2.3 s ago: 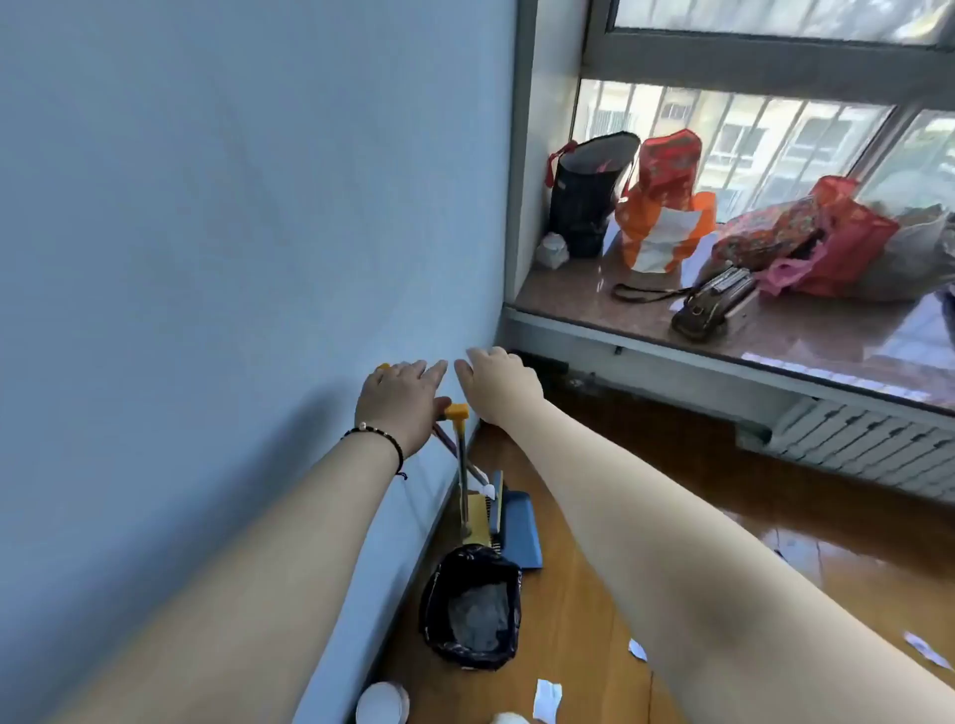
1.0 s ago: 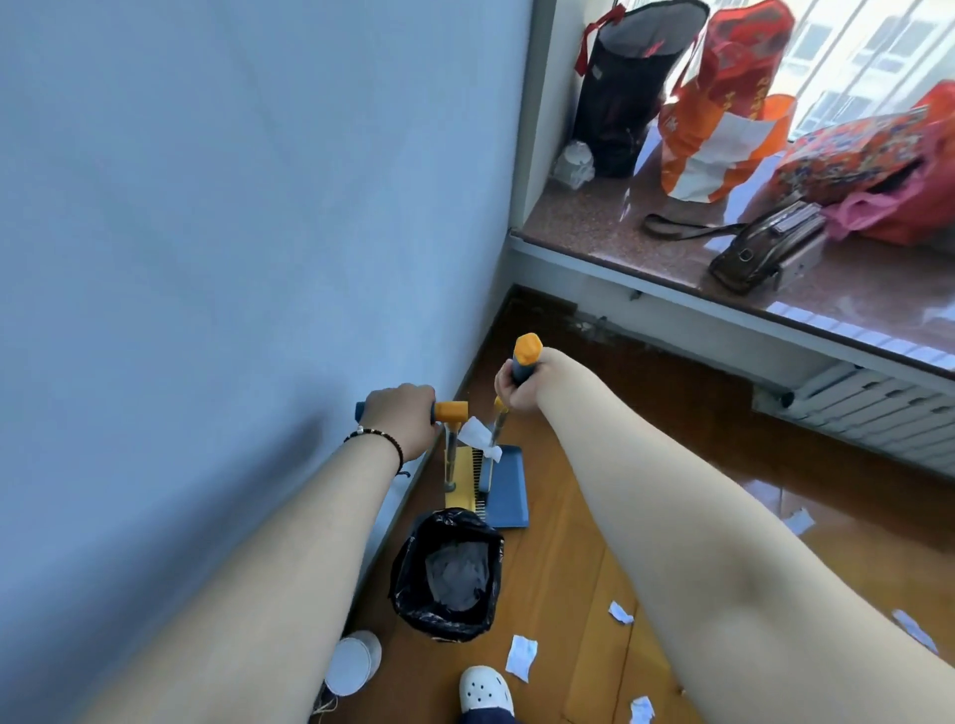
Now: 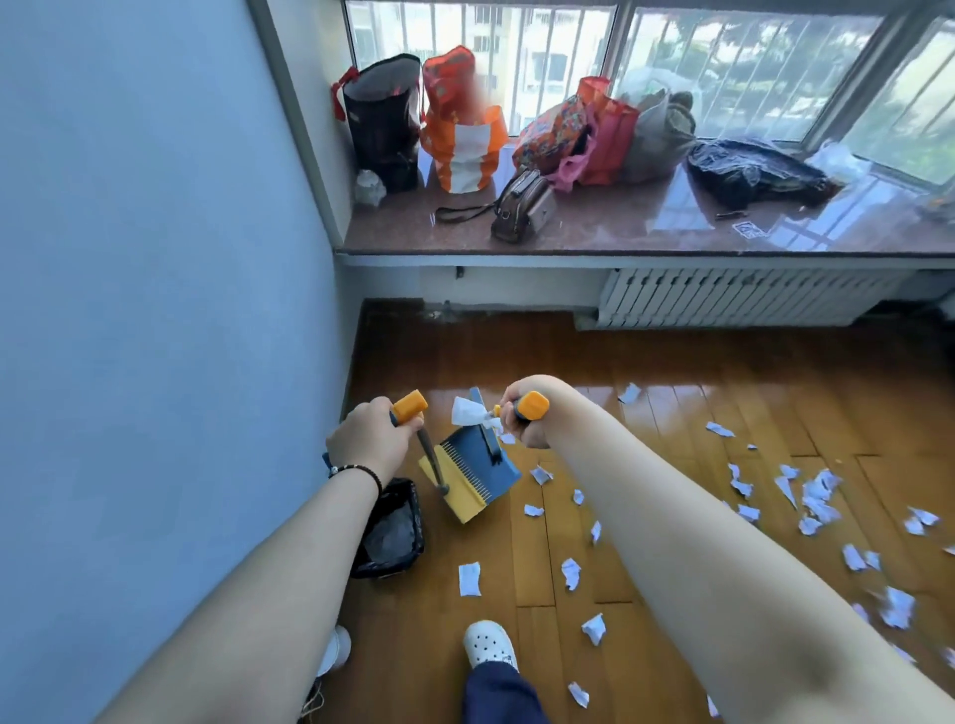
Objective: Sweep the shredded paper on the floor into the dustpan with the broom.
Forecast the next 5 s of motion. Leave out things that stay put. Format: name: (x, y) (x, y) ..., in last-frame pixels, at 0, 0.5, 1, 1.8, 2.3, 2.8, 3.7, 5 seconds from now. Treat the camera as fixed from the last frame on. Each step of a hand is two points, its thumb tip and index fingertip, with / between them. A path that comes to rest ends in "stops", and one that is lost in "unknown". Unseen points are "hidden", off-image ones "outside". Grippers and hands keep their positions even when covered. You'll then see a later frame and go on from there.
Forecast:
blue broom with orange-tipped handle: (497, 419) (613, 517) (754, 652) outside outside outside outside outside
blue and yellow long-handled dustpan: (467, 472) (584, 646) outside outside outside outside outside outside
left hand: (419, 412)/(391, 428) (511, 544)/(494, 559) outside outside outside outside outside outside
right hand: (505, 409)/(500, 407) (642, 517)/(647, 512) (793, 660)/(805, 655) outside outside outside outside outside

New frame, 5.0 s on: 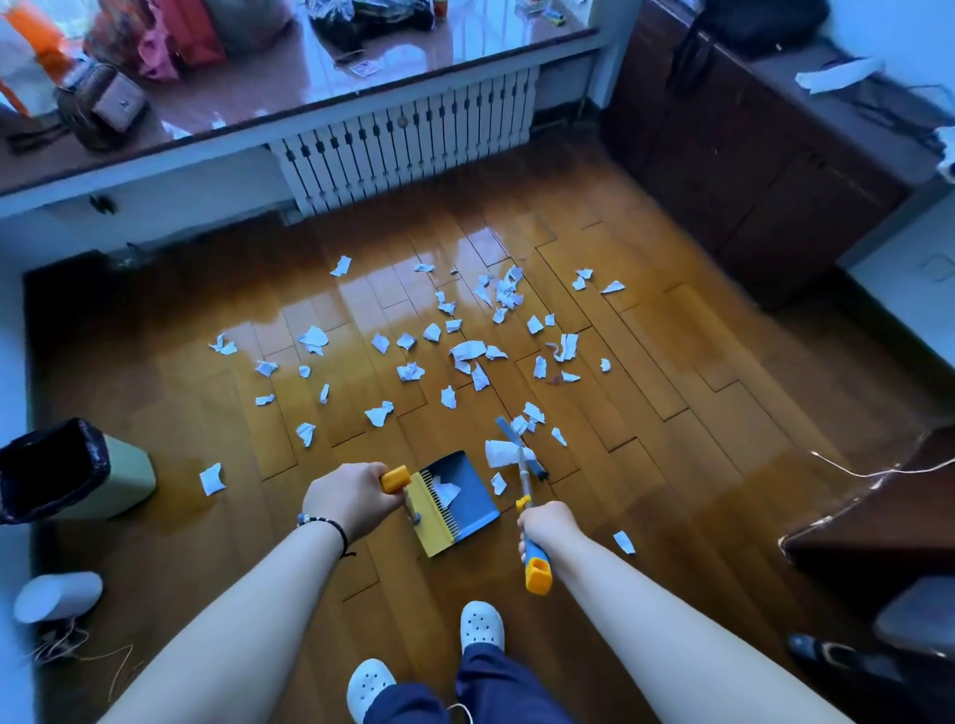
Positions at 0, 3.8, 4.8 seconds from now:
blue broom with orange-tipped handle: (524, 481) (611, 418) (595, 451)
blue and yellow long-handled dustpan: (449, 503) (530, 445) (532, 455)
left hand: (409, 482)/(383, 494) (486, 417)/(460, 430) (486, 418)/(459, 425)
right hand: (531, 525)/(522, 527) (604, 442)/(599, 441) (615, 478)/(612, 483)

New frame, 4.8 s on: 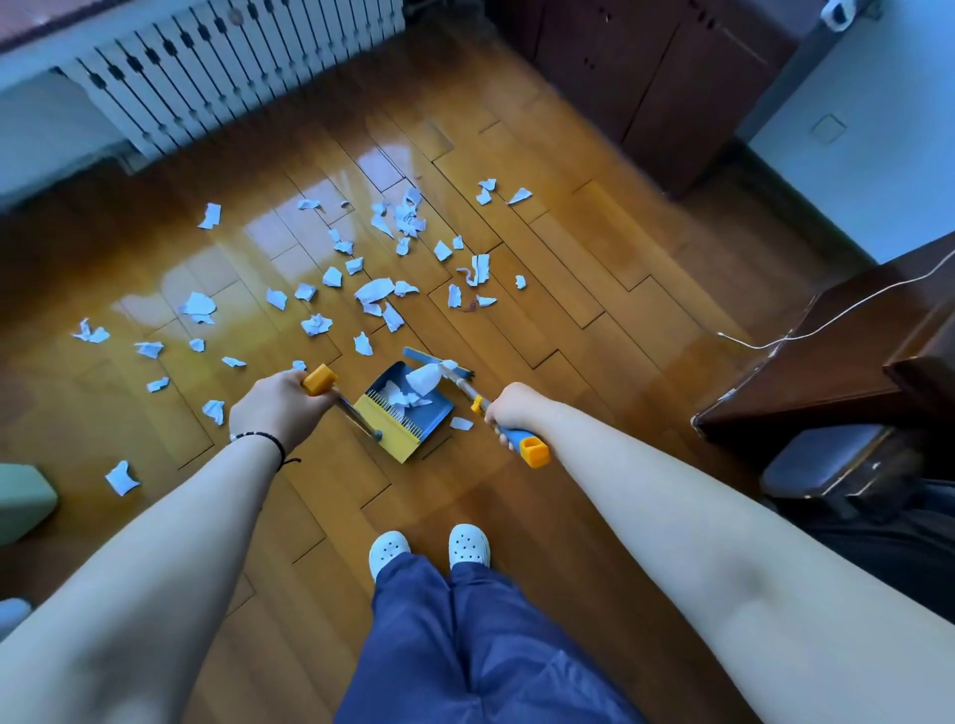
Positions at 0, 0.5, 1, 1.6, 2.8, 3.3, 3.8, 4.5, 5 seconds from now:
blue broom with orange-tipped handle: (470, 393) (424, 423) (377, 454) (363, 408) hidden (491, 243) (498, 240) (496, 251) (510, 180)
blue and yellow long-handled dustpan: (400, 412) (367, 438) (316, 453) (325, 415) (472, 239) (462, 228) (454, 238) (445, 234) (466, 192)
left hand: (339, 384)/(311, 398) (318, 415)/(290, 424) (285, 428)/(260, 430) (274, 394)/(261, 396) (437, 216)/(430, 226) (432, 204)/(427, 217) (422, 217)/(414, 226) (413, 212)/(408, 220) (435, 167)/(428, 177)

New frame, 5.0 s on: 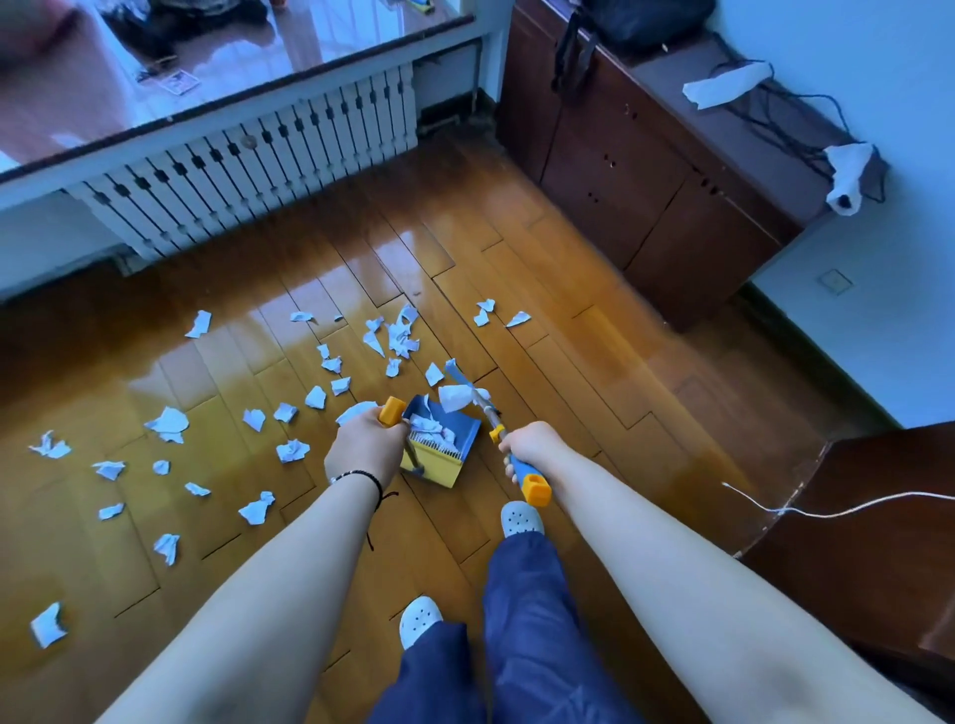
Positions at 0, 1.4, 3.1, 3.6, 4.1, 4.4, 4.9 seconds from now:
blue broom with orange-tipped handle: (491, 418) (508, 304) (456, 279) (429, 277) (401, 274) (406, 286) (384, 323)
blue and yellow long-handled dustpan: (437, 443) (487, 325) (417, 335) (388, 279) (387, 275) (383, 288) (348, 340)
left hand: (404, 417)/(395, 424) (449, 313)/(448, 322) (382, 329)/(390, 349) (351, 277)/(357, 291) (351, 268)/(357, 283) (345, 285)/(352, 302) (311, 341)/(316, 358)
right hand: (505, 449)/(502, 450) (527, 322)/(525, 327) (477, 302)/(478, 306) unknown

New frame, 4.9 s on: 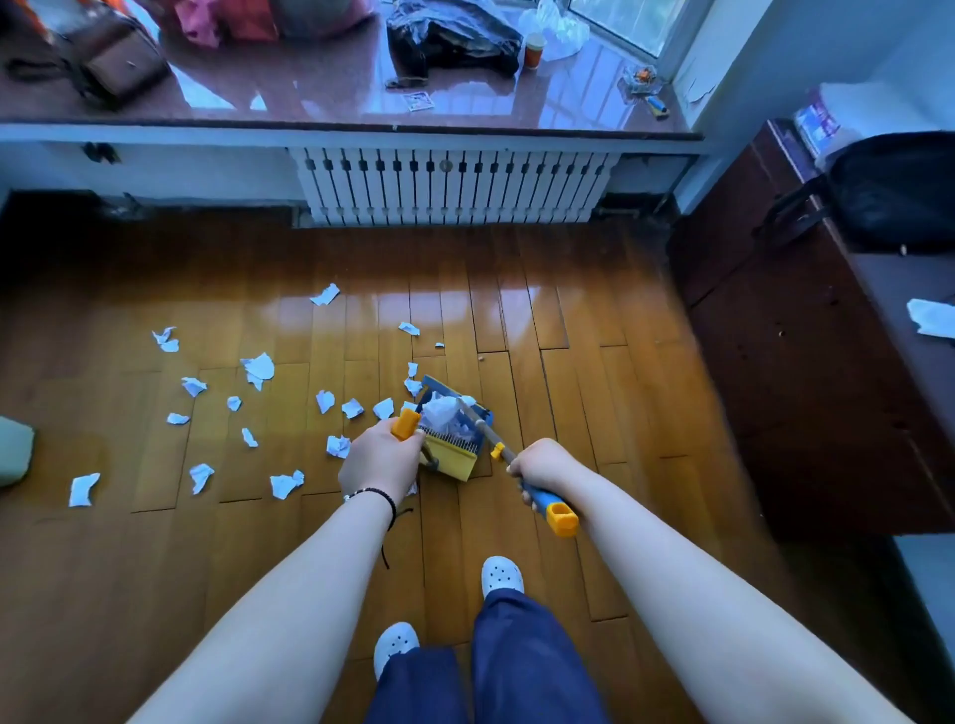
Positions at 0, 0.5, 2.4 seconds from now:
blue broom with orange-tipped handle: (489, 436) (433, 494) (274, 576)
blue and yellow long-handled dustpan: (449, 439) (375, 530) (130, 643)
left hand: (415, 424)/(411, 441) (314, 515)/(307, 527) (85, 609)/(80, 616)
right hand: (512, 471)/(515, 477) (459, 533)/(457, 537) (275, 613)/(271, 622)

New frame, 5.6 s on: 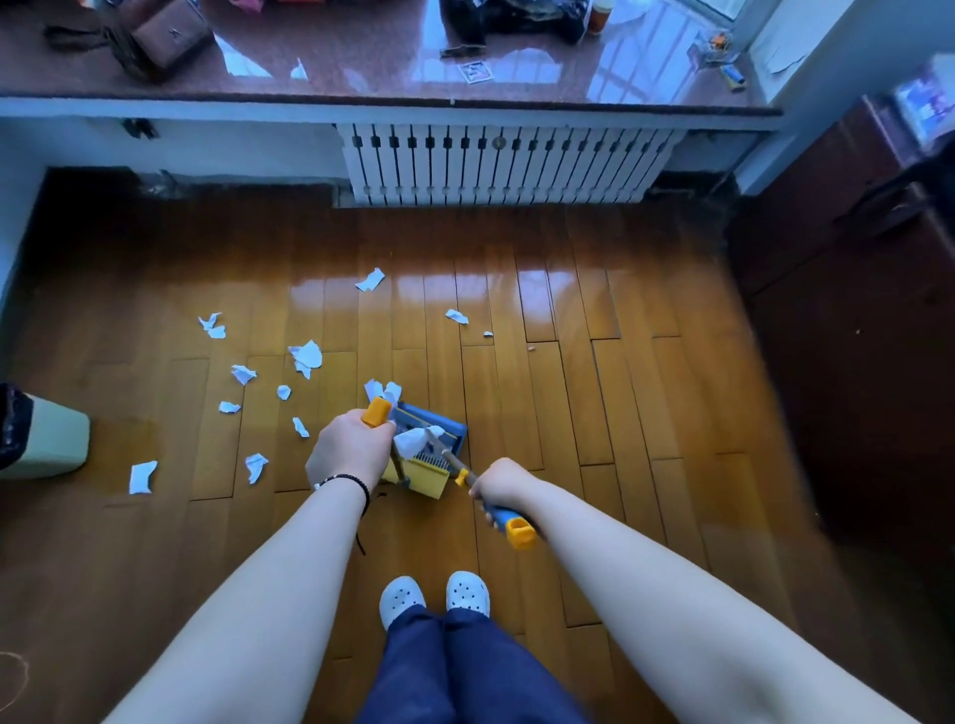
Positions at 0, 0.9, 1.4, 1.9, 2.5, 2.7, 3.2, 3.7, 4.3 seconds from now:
blue broom with orange-tipped handle: (455, 463) (473, 393) (531, 302) (489, 261) (455, 283) (449, 294) (390, 359) (387, 373) (367, 395)
blue and yellow long-handled dustpan: (422, 454) (410, 418) (436, 311) (435, 265) (420, 273) (406, 288) (334, 351) (299, 420) (284, 446)
left hand: (386, 418)/(379, 441) (376, 392)/(367, 405) (400, 288)/(391, 306) (402, 242)/(394, 257) (384, 253)/(376, 269) (364, 271)/(358, 284) (282, 342)/(275, 359) (216, 414)/(212, 430) (197, 459)/(195, 472)
right hand: (474, 495)/(475, 500) (486, 430)/(480, 432) (529, 319)/(527, 320) (491, 280)/(488, 280) (476, 311)/(476, 314) (470, 322)/(470, 327) (412, 396)/(410, 404) (407, 411)/(404, 413) (385, 424)/(382, 425)

